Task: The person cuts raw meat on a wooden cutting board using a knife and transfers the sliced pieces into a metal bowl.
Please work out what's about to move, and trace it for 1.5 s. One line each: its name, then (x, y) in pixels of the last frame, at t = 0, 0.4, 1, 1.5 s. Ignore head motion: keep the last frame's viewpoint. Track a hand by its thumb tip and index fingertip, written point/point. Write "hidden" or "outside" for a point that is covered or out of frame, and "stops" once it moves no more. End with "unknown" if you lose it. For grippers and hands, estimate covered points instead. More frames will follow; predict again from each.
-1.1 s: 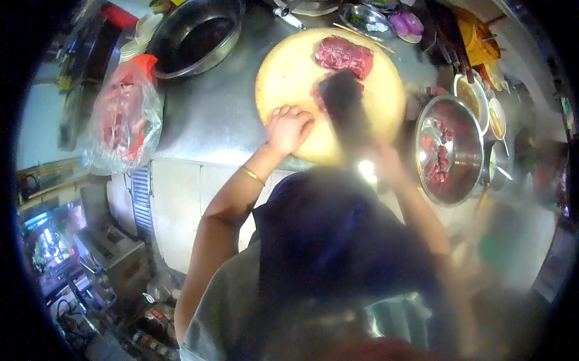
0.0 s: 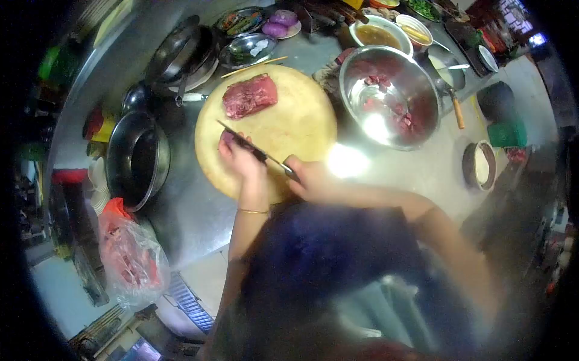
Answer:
dark broad-bladed cleaver: (257, 152) (345, 86) (453, 87) (390, 75)
handful of sliced raw meat: (242, 145) (306, 123) (428, 96) (428, 96)
left hand: (228, 138)/(230, 131) (280, 114)/(289, 106) (368, 87)/(357, 81) (313, 135)/(306, 130)
right hand: (290, 183)/(291, 170) (372, 148)/(373, 130) (449, 126)/(450, 116) (409, 131)/(406, 114)

